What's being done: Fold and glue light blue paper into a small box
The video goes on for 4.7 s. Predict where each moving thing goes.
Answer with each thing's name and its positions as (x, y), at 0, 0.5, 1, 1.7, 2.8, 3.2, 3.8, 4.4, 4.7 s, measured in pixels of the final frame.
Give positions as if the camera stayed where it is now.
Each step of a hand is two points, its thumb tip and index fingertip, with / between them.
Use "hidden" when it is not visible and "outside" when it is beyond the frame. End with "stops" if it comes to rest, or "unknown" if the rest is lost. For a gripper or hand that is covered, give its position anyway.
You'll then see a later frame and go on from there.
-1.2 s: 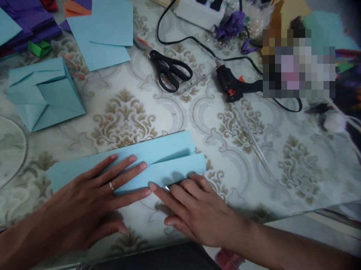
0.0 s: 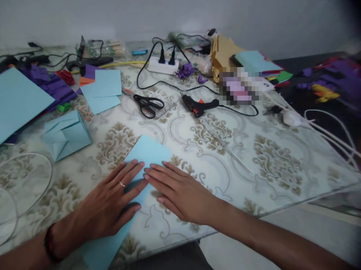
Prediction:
light blue paper sheet with folded flaps: (129, 199) (125, 197) (127, 197) (127, 197) (128, 198) (126, 197) (128, 185) (124, 201) (137, 193)
left hand: (137, 201)/(149, 180) (137, 200)/(148, 173) (138, 202)/(152, 178) (137, 201)/(152, 182) (138, 190)/(141, 164) (124, 177)/(122, 148) (112, 170)/(107, 152) (110, 161)/(114, 155) (88, 163)/(87, 137)
right hand: (157, 200)/(145, 178) (160, 177)/(150, 156) (159, 212)/(145, 198) (167, 188)/(153, 179) (146, 160)/(142, 139) (141, 162)/(136, 129) (139, 142)/(147, 145) (122, 160)/(130, 159) (122, 166)/(128, 165)

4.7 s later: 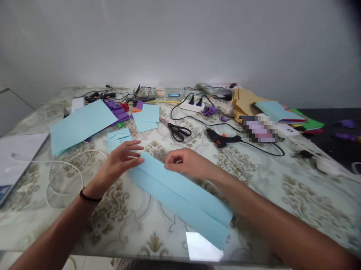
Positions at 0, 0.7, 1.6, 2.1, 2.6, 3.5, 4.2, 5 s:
light blue paper sheet with folded flaps: (172, 193) (167, 191) (165, 187) (166, 190) (176, 188) (158, 194) (157, 203) (159, 206)
left hand: (146, 160)/(143, 144) (146, 168)/(145, 172) (144, 169)/(142, 173) (152, 173)/(155, 174) (150, 167)/(151, 173) (161, 173)/(159, 169) (159, 171)/(157, 166) (152, 169)/(156, 171)
right hand: (164, 169)/(166, 170) (161, 174)/(160, 174) (181, 167)/(180, 164) (167, 174)/(165, 176) (179, 174)/(178, 177) (164, 174)/(170, 175) (162, 178)/(169, 186) (172, 169)/(169, 174)

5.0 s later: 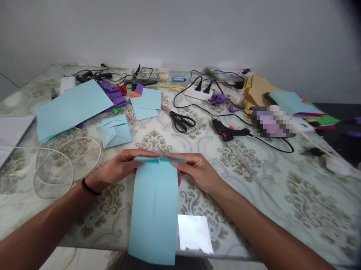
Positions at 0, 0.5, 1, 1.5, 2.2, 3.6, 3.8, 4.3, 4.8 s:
light blue paper sheet with folded flaps: (155, 202) (159, 193) (156, 185) (150, 185) (147, 194) (149, 209) (147, 210) (144, 198) (145, 188)
left hand: (149, 161)/(153, 164) (154, 171)/(152, 141) (153, 163)/(149, 144) (153, 163)/(151, 149) (155, 172)/(145, 179) (159, 180)/(140, 184) (159, 190)/(148, 189) (158, 181)/(157, 176) (157, 172)/(154, 167)
right hand: (171, 162)/(167, 168) (170, 160)/(166, 155) (167, 160)/(169, 143) (165, 170)/(172, 158) (162, 171)/(169, 173) (165, 162)/(170, 170) (163, 165)/(167, 170) (161, 175)/(166, 177) (165, 170)/(166, 167)

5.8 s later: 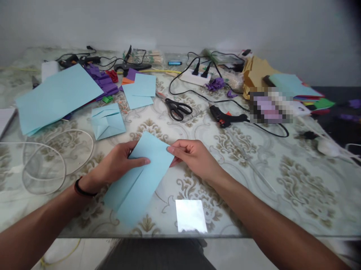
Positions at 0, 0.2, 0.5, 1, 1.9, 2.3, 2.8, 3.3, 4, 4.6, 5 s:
light blue paper sheet with folded flaps: (139, 177) (139, 185) (138, 189) (141, 193) (141, 205) (139, 206) (135, 180) (168, 201) (155, 174) (156, 169) (147, 167)
left hand: (151, 161)/(151, 153) (152, 167)/(151, 161) (153, 171)/(149, 167) (154, 168)/(141, 173) (152, 156)/(146, 166) (153, 160)/(150, 166) (134, 138)/(130, 146) (153, 163)/(148, 165) (149, 156)/(145, 143) (146, 147)/(147, 142) unknown
right hand: (164, 148)/(166, 155) (163, 152)/(165, 160) (161, 155)/(164, 164) (159, 157)/(166, 164) (154, 161)/(158, 163) (154, 166)/(159, 164) (171, 147)/(177, 149) (160, 151)/(164, 151) (161, 152)/(169, 158) (163, 153)/(169, 162) (164, 156)/(169, 163)

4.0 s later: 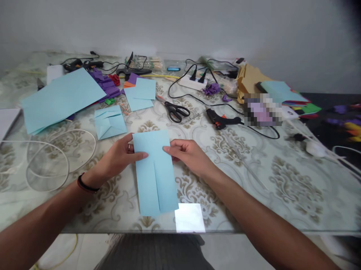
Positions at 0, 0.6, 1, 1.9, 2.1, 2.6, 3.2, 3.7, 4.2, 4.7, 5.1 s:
light blue paper sheet with folded flaps: (155, 172) (157, 167) (148, 164) (138, 200) (137, 199) (146, 187) (145, 199) (146, 208) (155, 189) (153, 154) (150, 166)
left hand: (150, 154)/(146, 143) (147, 146)/(148, 142) unknown
right hand: (162, 150)/(169, 156) (163, 151)/(169, 161) (164, 154)/(168, 161) (157, 173)/(156, 172) (165, 170)/(165, 168) (163, 151)/(166, 154) (154, 158)/(156, 162) (152, 164)/(151, 168) (163, 149)/(164, 153) (171, 155)/(160, 130) (156, 176)/(142, 166)

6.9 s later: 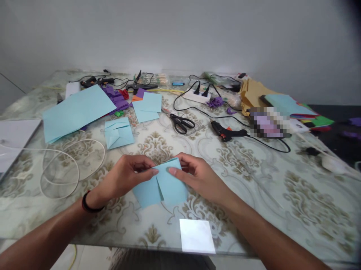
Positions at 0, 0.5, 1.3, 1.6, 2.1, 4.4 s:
light blue paper sheet with folded flaps: (160, 183) (160, 185) (160, 183) (160, 185) (161, 191) (157, 169)
left hand: (158, 172)/(156, 174) (158, 172)/(154, 178) (157, 170)/(161, 170) (157, 170)/(159, 172) (158, 174)/(151, 186) (152, 159)/(142, 166)
right hand: (166, 170)/(170, 169) (167, 169)/(176, 174) (168, 168)/(176, 175) (169, 167)/(178, 175) (166, 167)/(178, 178) (181, 154)/(177, 155)

